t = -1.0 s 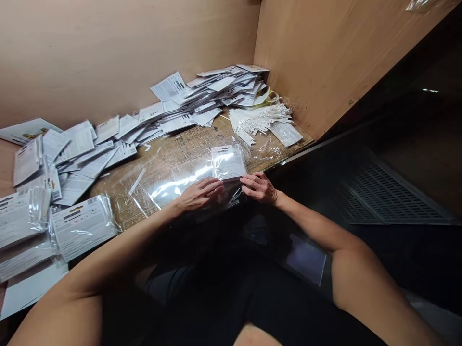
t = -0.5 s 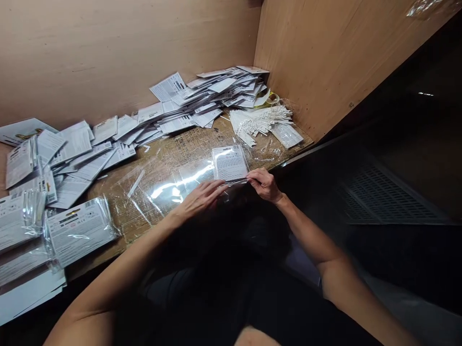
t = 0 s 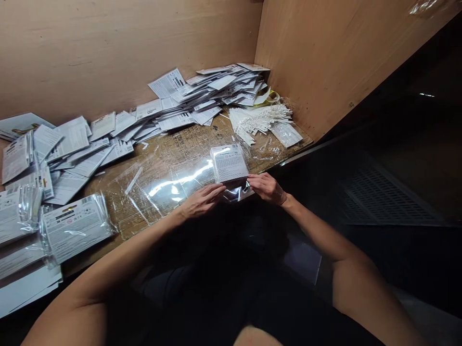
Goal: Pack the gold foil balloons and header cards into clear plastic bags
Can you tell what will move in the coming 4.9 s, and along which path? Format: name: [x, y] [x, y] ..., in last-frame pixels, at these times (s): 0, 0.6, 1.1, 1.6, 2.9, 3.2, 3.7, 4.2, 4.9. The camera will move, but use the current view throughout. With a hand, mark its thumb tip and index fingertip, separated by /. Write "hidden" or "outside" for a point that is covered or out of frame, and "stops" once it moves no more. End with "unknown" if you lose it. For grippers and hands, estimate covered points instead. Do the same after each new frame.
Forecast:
bagged bundle of balloon cards: [230, 163] [229, 164] [225, 152] [3, 198] outside stops
stack of white balloon cards: hidden hidden hidden hidden hidden [16, 131] outside [94, 158] [87, 149]
left hand: [218, 202]/[226, 199] [213, 169]/[212, 178] [204, 148]/[205, 164] outside [124, 146]/[134, 147] [119, 148]/[130, 152] [92, 150]/[121, 140] [152, 155]/[157, 147] [152, 148]/[155, 147]
right hand: [253, 188]/[247, 186] [246, 162]/[244, 168] [231, 144]/[238, 149] [200, 199]/[195, 188] [140, 136]/[133, 126] [111, 131]/[95, 128] [144, 137]/[132, 136] [175, 140]/[183, 128] [186, 105]/[192, 108]

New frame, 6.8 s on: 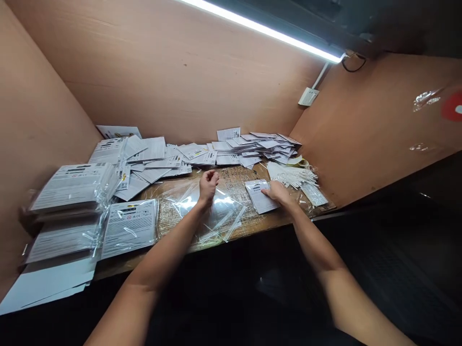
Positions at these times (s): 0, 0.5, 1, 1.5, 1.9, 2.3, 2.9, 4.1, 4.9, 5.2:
stack of white balloon cards: [261, 196] [253, 195] [253, 195] [253, 195] [253, 195] [253, 195] [253, 195] [264, 188] [285, 197] [285, 192]
bunch of gold letter balloon cards: hidden [188, 150] [209, 173] [211, 186] [209, 173] [215, 180] [204, 177] [240, 201] hidden hidden
left hand: [219, 174]/[216, 172] [197, 170]/[197, 173] [203, 167]/[204, 171] [201, 173]/[206, 169] [197, 162]/[200, 166] [211, 173]/[207, 171] [199, 171]/[194, 170] [239, 198]/[240, 194] unknown
right hand: [261, 186]/[264, 183] [201, 150]/[194, 151] [203, 149]/[202, 149] unknown

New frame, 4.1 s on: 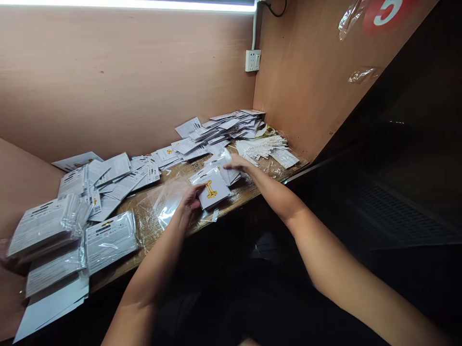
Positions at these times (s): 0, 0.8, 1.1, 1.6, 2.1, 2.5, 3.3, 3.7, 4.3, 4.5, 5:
stack of white balloon cards: [227, 169] [240, 172] [239, 167] [233, 164] [244, 178] [258, 200] [249, 212] [244, 246] [246, 229] [245, 230] [232, 216]
clear plastic bag: hidden hidden hidden hidden [194, 197] [195, 200] [213, 209] [230, 199] [225, 197] [226, 196] [220, 188]
right hand: [223, 168]/[225, 162] [240, 182]/[239, 167] [237, 175]/[241, 163] [230, 185]/[233, 171] [244, 194]/[244, 182] [266, 203]/[266, 201] [257, 211]/[255, 210] [250, 240]/[241, 241] [252, 227]/[246, 216] [251, 228]/[247, 215] [241, 218]/[246, 201]

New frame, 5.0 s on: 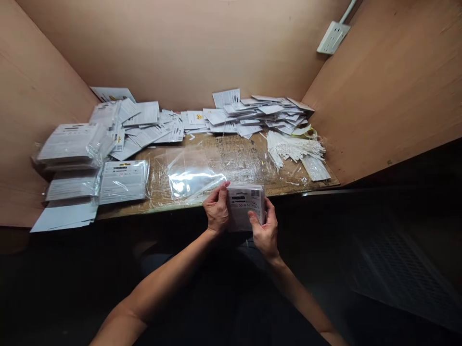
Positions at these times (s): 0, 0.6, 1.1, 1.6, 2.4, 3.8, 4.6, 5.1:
stack of white balloon cards: [245, 207] [236, 193] [243, 164] [242, 168] [242, 156] [249, 159] [250, 174] [249, 173]
clear plastic bag: [242, 173] [236, 168] [244, 167] [242, 173] [241, 164] [248, 168] [249, 186] [249, 177]
left hand: [224, 186]/[227, 182] [216, 174]/[219, 169] [240, 164]/[235, 154] [233, 173]/[231, 164] [238, 155]/[234, 157] [254, 165]/[254, 153] [248, 180]/[256, 169] [233, 203]/[245, 196]
right hand: [250, 212]/[261, 197] [243, 193]/[254, 181] [250, 177]/[259, 161] [254, 173]/[254, 171] [251, 168]/[254, 162] [245, 192]/[239, 193] unknown

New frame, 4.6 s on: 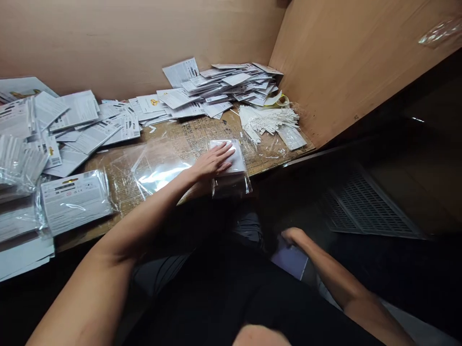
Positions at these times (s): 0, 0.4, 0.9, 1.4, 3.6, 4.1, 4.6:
stack of white balloon cards: [229, 157] [228, 156] [228, 157] [224, 157] outside stops
clear plastic bag: [230, 170] [229, 160] [228, 157] [224, 157] outside stops
bunch of white balloon cards: hidden hidden hidden hidden hidden [138, 121] [172, 146]
left hand: [227, 164]/[234, 150] [218, 191]/[229, 181] [215, 156]/[214, 167] [215, 154]/[211, 166] [175, 149]/[173, 141] [135, 123]/[143, 121] [167, 145]/[175, 139]

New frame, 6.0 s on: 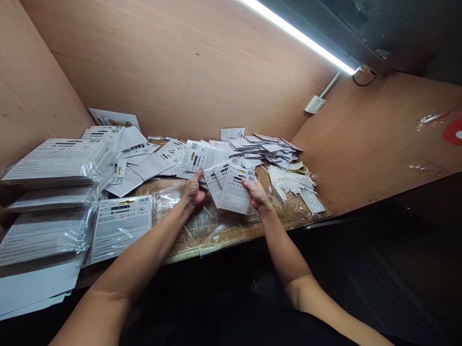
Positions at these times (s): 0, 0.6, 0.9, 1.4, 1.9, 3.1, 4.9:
bunch of white balloon cards: [232, 187] [240, 189] [270, 183] [258, 194] [262, 194] [245, 199] [245, 199]
bunch of white balloon cards: [199, 161] [209, 164] [206, 166] [209, 167] [208, 167] [217, 171] [217, 177]
left hand: [205, 167]/[204, 164] [216, 175]/[213, 170] [207, 171]/[204, 166] [209, 172]/[206, 167] [209, 172]/[206, 167] [218, 177]/[216, 171] [211, 183]/[213, 175]
right hand: [241, 181]/[240, 177] [248, 182]/[246, 178] [270, 177]/[270, 176] [255, 192]/[259, 182] [267, 197]/[268, 189] [224, 161]/[225, 162] [217, 147]/[217, 132]

